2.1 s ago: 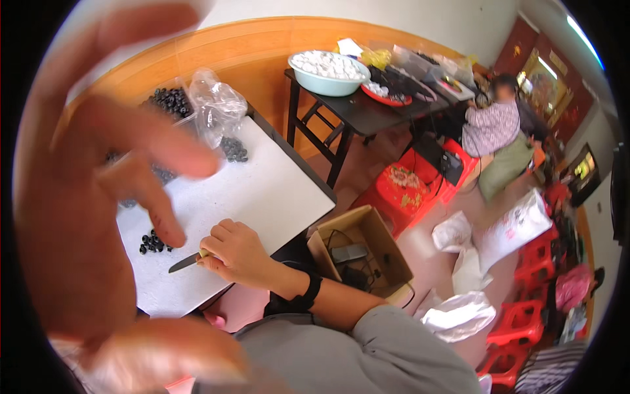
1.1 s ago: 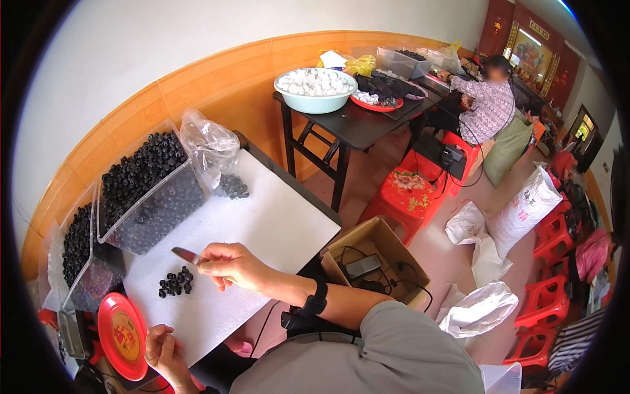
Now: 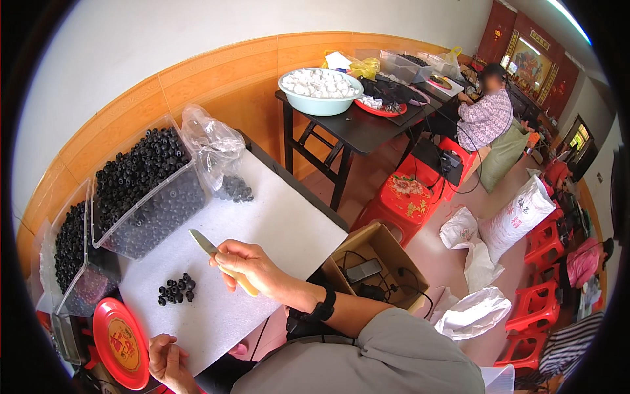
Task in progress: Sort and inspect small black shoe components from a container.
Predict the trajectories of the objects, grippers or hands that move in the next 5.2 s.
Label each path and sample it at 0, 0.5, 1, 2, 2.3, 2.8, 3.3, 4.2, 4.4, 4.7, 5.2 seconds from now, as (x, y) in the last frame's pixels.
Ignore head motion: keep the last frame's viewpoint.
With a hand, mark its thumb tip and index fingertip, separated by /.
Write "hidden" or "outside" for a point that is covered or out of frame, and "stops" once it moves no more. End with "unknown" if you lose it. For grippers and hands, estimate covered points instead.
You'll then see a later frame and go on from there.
small knife with yellow-green handle: (220, 260) (219, 262) (220, 265) (218, 267) (217, 266) (216, 266) (216, 266) (206, 263) (204, 266) stops
left hand: (173, 347)/(167, 337) (173, 348)/(167, 337) (172, 348)/(166, 338) (173, 348)/(167, 339) (173, 349)/(167, 339) (173, 348)/(167, 339) (172, 348)/(168, 339) (170, 346)/(168, 340) (171, 347)/(176, 348) (171, 347)/(166, 336) (172, 347)/(166, 335)
right hand: (219, 252)/(216, 265) (216, 257)/(215, 269) (215, 259)/(214, 271) (214, 265)/(214, 274) unknown

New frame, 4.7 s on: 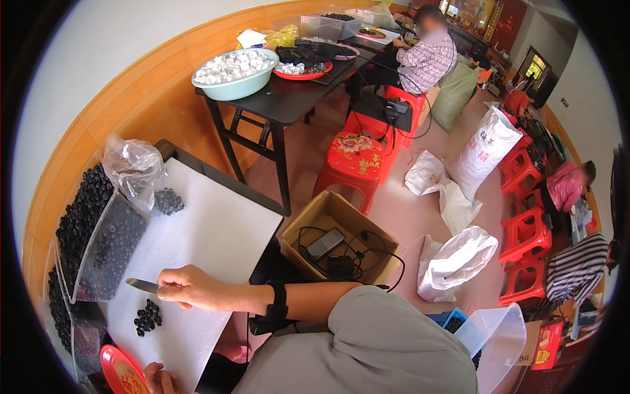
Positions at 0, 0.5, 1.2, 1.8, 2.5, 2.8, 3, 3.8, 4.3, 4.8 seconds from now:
small knife with yellow-green handle: (159, 290) (159, 289) (160, 286) (161, 286) (178, 258) (175, 264) (174, 267) (160, 298) stops
left hand: (166, 373)/(158, 364) (166, 372)/(157, 363) (165, 372)/(157, 363) (163, 370)/(156, 362) (170, 371)/(159, 362) (172, 368)/(161, 361) (174, 370)/(163, 363) (159, 360)/(153, 352) (163, 358)/(154, 348) (58, 276)/(52, 261)
right hand: (160, 292)/(169, 298) (161, 293)/(168, 297) (161, 288)/(168, 296) (161, 288)/(165, 293) (178, 264)/(171, 259) (180, 270)/(173, 262) (180, 274)/(170, 263) (173, 296)/(167, 290) stops

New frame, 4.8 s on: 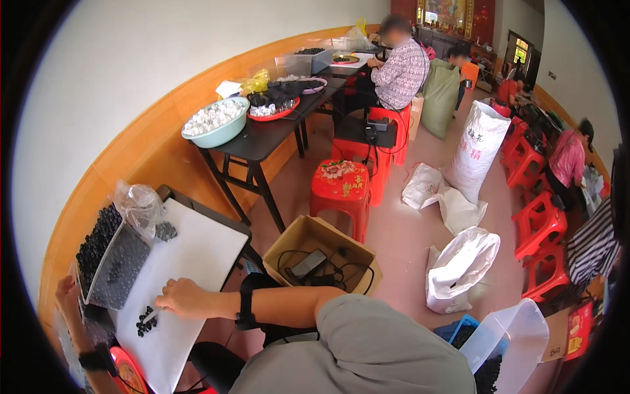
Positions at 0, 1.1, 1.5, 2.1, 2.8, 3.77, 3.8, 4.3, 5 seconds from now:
small knife with yellow-green handle: (157, 309) (160, 316) (158, 316) (161, 314) (162, 315) (160, 318) (161, 318) (168, 321) (182, 307)
left hand: (76, 291)/(71, 279) (89, 264)/(84, 258) (99, 264)/(89, 253) (99, 265)/(94, 255) (96, 265)/(89, 256) (99, 272)/(95, 259) (100, 272)/(95, 260) (103, 272)/(98, 262) (113, 264)/(109, 256)
right hand: (167, 310)/(164, 306) (170, 315)/(166, 308) (170, 315)/(168, 309) (171, 317)/(167, 310) (172, 318)/(167, 312) (170, 319)/(170, 314) (170, 320)/(170, 314) (178, 321)/(167, 313) (186, 308)/(172, 305)

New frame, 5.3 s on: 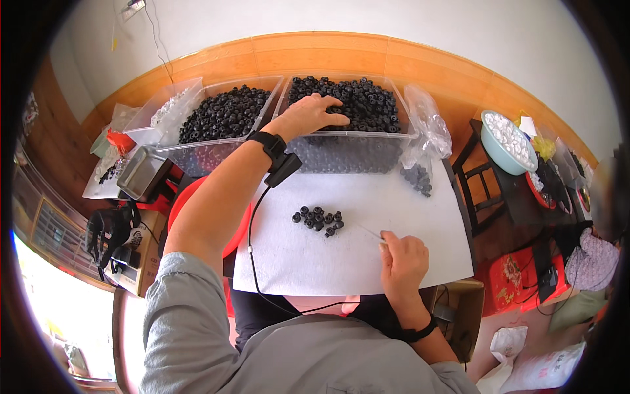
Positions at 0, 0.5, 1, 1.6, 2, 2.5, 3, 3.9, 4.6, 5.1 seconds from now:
red plastic plate with gold center: (209, 217) (209, 217) (210, 219) (203, 241) (291, 186) (377, 46) (367, 66) (356, 72) (316, 62) (311, 63)
left hand: (340, 126)/(336, 110) (316, 102)/(311, 85) (183, 226)/(166, 214) (162, 259)/(162, 231) (225, 193)/(225, 168) (286, 152)/(289, 150) (294, 168)/(298, 166) (296, 168)/(300, 166) (301, 168)/(303, 167) (302, 168)/(304, 167)
right hand: (382, 246)/(383, 235) (383, 249)/(389, 237) (358, 259)/(363, 252) (291, 282)/(282, 251) (350, 180)/(349, 145) (419, 47)/(404, 22) (397, 60)/(384, 49) (372, 56)/(364, 51) (340, 46)/(329, 44) (335, 44)/(321, 42)

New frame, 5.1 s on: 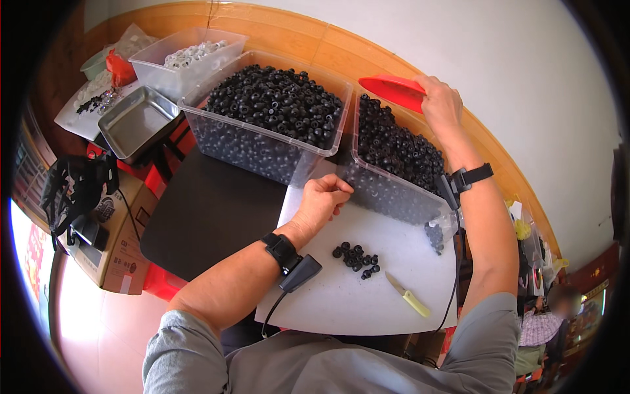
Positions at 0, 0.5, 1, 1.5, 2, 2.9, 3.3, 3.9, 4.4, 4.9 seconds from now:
red plastic plate with gold center: (398, 94) (400, 97) (395, 118) (416, 131) (450, 122) (456, 131) (455, 150) (446, 160) (441, 161) (436, 156)
right hand: (429, 90)/(416, 80) (427, 88)/(415, 78) (421, 119)/(412, 118) (444, 136)/(430, 127) (472, 122)/(473, 113) (472, 137)/(475, 133) (471, 156)/(473, 151) (464, 158)/(462, 159) (463, 163)/(468, 157) (456, 165)/(455, 165)

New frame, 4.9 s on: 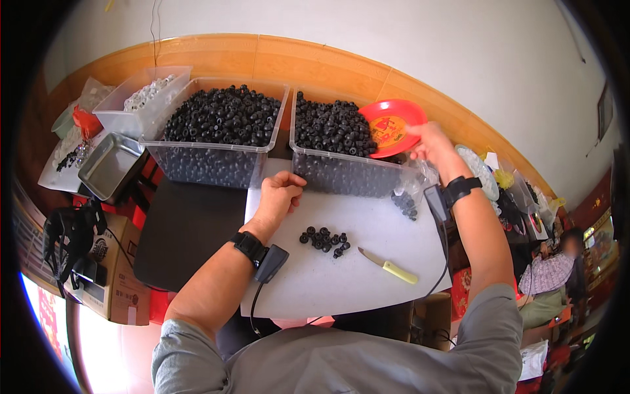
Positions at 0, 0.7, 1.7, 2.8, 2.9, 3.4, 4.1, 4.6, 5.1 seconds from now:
red plastic plate with gold center: (388, 129) (385, 130) (392, 128) (425, 222) (418, 236) (386, 228) (382, 221) (369, 203) (378, 203)
batch of small black shoe components: hidden (360, 134) (370, 124) (405, 212) (397, 227) (353, 219) (348, 214) (337, 199) (336, 205)
left hand: (299, 189)/(303, 185) (302, 189)/(306, 185) (301, 189)/(304, 185) (313, 185)/(314, 185) (315, 184)/(315, 185) (331, 185)/(327, 186) unknown
right hand: (409, 132)/(409, 132) (399, 135)/(397, 136) (414, 137)/(409, 138) (461, 249)/(452, 247) (455, 260)/(445, 255) (430, 226)/(409, 233) (419, 232)/(443, 203) (405, 186)/(416, 182) (407, 176)/(420, 174)

